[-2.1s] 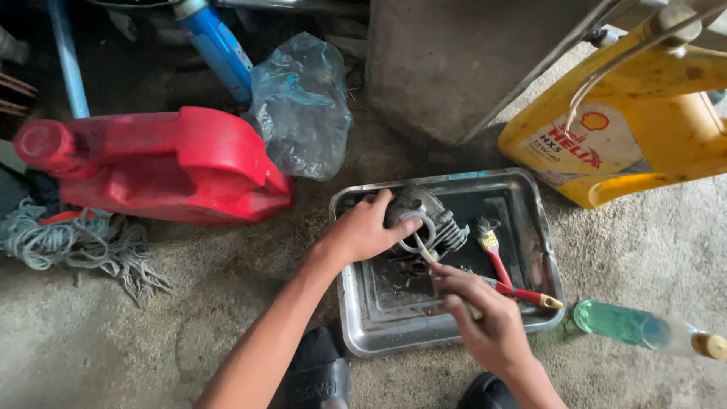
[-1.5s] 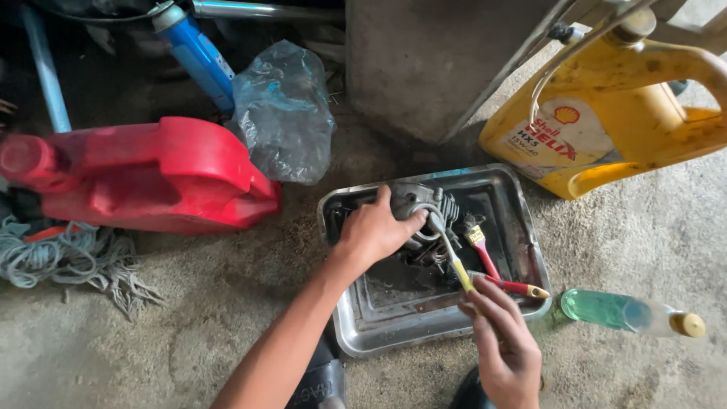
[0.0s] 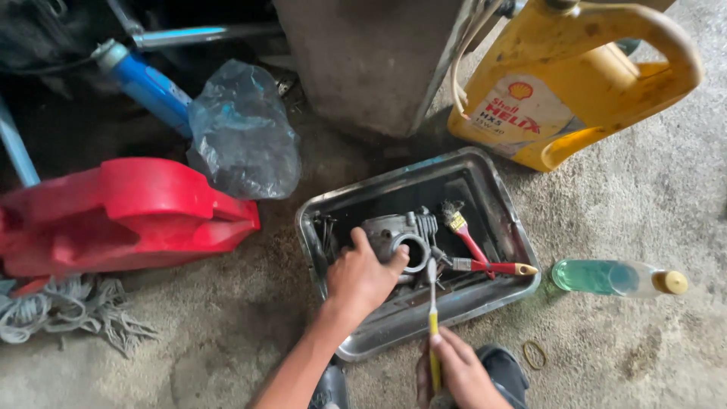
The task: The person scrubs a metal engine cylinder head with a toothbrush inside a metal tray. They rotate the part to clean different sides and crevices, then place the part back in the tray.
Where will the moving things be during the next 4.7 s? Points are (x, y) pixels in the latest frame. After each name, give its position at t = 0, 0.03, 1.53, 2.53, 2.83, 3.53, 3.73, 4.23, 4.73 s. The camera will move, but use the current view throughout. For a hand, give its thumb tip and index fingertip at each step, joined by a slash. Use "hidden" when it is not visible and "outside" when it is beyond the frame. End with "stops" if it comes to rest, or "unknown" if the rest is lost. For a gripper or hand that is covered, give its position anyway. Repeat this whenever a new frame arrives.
metal engine cylinder head: (402, 244) (404, 242) (403, 240) (400, 242) (399, 245) (389, 242) stops
yellow and white toothbrush: (433, 319) (437, 314) (413, 305) (418, 297) (425, 298) (422, 323) (413, 311) (391, 339) (389, 339)
left hand: (404, 248)/(355, 233) (407, 250)/(359, 235) (401, 240)/(356, 235) (399, 245)/(356, 235) (397, 247)/(351, 236) (381, 245)/(337, 237) (383, 246)/(344, 245) (386, 247)/(338, 240) (380, 242)/(343, 243)
right hand: (436, 332)/(422, 340) (439, 330)/(425, 337) (413, 321)/(393, 334) (420, 309)/(404, 323) (429, 310)/(412, 325) (421, 338)/(406, 332) (409, 322)/(399, 320) (386, 352)/(371, 349) (386, 351)/(375, 351)

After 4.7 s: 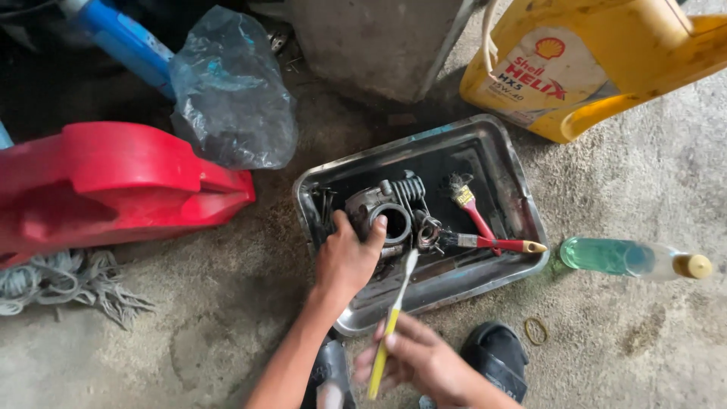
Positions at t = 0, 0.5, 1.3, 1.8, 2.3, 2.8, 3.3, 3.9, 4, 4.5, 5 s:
metal engine cylinder head: (390, 219) (392, 220) (384, 226) (374, 239) stops
yellow and white toothbrush: (392, 322) (443, 293) (430, 304) (419, 299) (448, 308) (485, 251) (475, 261) (404, 263) (404, 263) (419, 268) (418, 266)
left hand: (384, 219)/(343, 219) (385, 217)/(341, 218) (355, 214)/(367, 250) (322, 238)/(381, 263) (329, 241)/(379, 264) (337, 265)/(345, 280) (400, 286)/(336, 227) (396, 277)/(332, 232) stops
right hand: (389, 335)/(377, 333) (445, 314)/(428, 314) (433, 321)/(426, 321) (423, 313)/(412, 309) (461, 321)/(452, 305) (495, 271)/(487, 249) (498, 288)/(488, 270) (428, 291)/(417, 270) (428, 288)/(418, 266) (447, 289)/(434, 277) (447, 284)/(436, 268)

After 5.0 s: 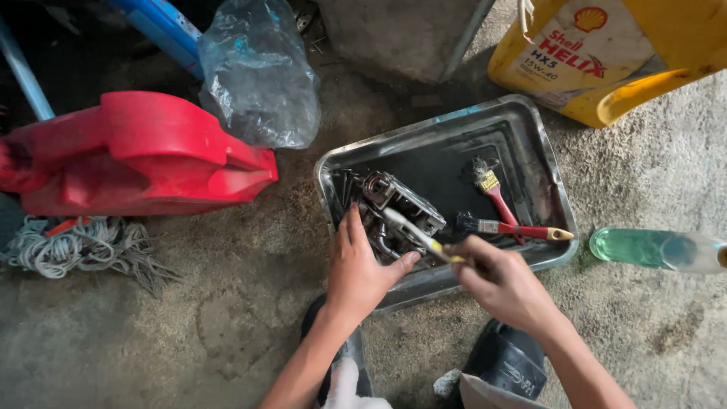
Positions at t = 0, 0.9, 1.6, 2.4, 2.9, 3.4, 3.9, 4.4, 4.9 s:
yellow and white toothbrush: (435, 245) (438, 241) (437, 244) (459, 259) (437, 247) (439, 219) (437, 184) (399, 157) (412, 139)
right hand: (464, 265)/(454, 249) (463, 274)/(456, 249) (458, 279)/(446, 244) (479, 293)/(465, 263) (456, 289)/(438, 245) (441, 237)/(439, 218) (418, 196)/(417, 182) (389, 166)/(396, 154) (408, 116)/(411, 117)

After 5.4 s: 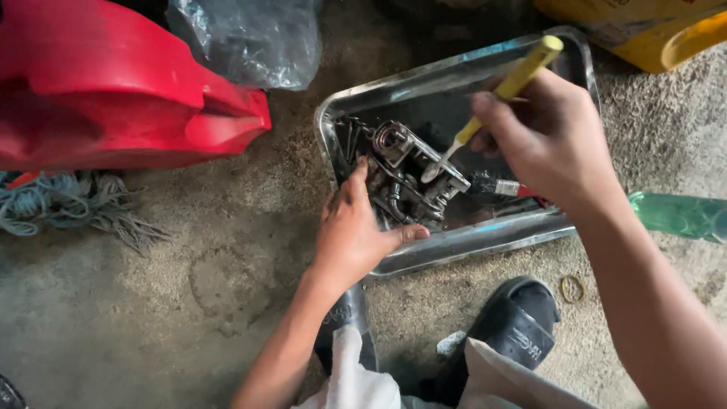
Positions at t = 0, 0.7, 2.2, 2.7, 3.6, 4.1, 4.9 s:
metal engine cylinder head: (413, 173) (410, 175) (419, 184) (423, 185) (427, 172) (426, 175) (427, 179)
yellow and white toothbrush: (477, 120) (508, 213) (491, 241) (492, 253) (480, 244) (436, 254) (443, 244)
left hand: (427, 235)/(358, 158) (421, 235)/(356, 158) (391, 232)/(389, 149) (398, 232)/(403, 156) (443, 233)/(392, 164) (429, 233)/(395, 165) (420, 236)/(399, 167)
right hand: (474, 112)/(472, 107) (544, 208)/(538, 213) (519, 255)/(512, 243) (509, 259)/(504, 252) (499, 277)/(497, 260) (441, 263)/(430, 247) (446, 263)/(432, 261)

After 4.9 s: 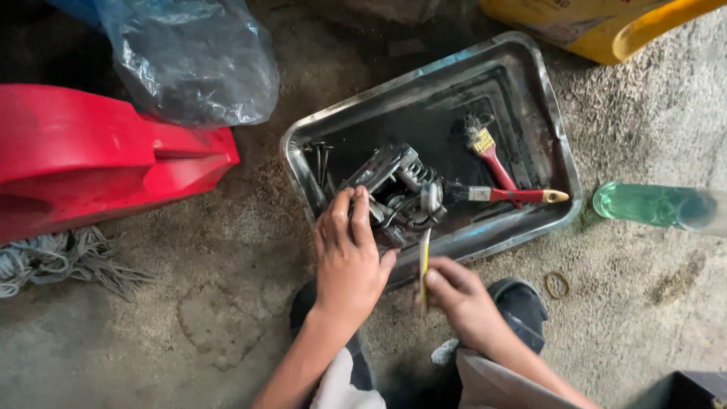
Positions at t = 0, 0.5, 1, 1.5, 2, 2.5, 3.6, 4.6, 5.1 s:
yellow and white toothbrush: (425, 252) (455, 247) (447, 230) (444, 232) (469, 232) (444, 226) (473, 222) (442, 251) (464, 243)
left hand: (396, 251)/(360, 188) (407, 255)/(359, 190) (405, 250)/(359, 191) (401, 249)/(357, 191) (400, 251)/(354, 192) (402, 250)/(357, 189) (403, 249)/(356, 185) (405, 251)/(356, 180) (411, 246)/(357, 182)
right hand: (429, 272)/(416, 271) (478, 260)/(464, 244) (468, 238)/(459, 238) (469, 238)/(468, 241) (481, 233)/(472, 230) (468, 231)/(471, 233) (490, 221)/(487, 220) (460, 261)/(457, 261) (471, 264)/(473, 260)

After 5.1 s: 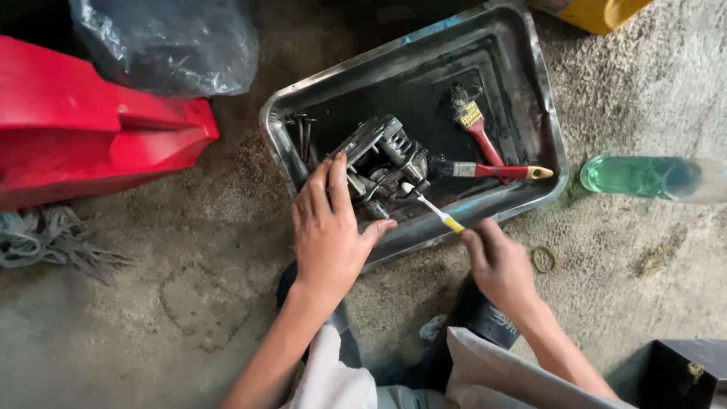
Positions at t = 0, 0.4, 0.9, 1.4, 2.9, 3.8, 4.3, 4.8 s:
yellow and white toothbrush: (450, 222) (408, 248) (408, 236) (420, 217) (442, 182) (412, 190) (406, 178) (392, 185)
left hand: (395, 224)/(338, 156) (396, 223)/(335, 157) (394, 226)/(336, 163) (392, 228)/(339, 164) (389, 231)/(333, 153) (395, 220)/(342, 129) (392, 222)/(348, 125) (375, 214)/(351, 140)
right hand: (457, 242)/(459, 239) (408, 260)/(408, 272) (411, 249)/(404, 264) (417, 243)/(407, 254) (472, 245)/(460, 195) (402, 226)/(394, 204) (394, 230)/(382, 198) (377, 236)/(364, 216)

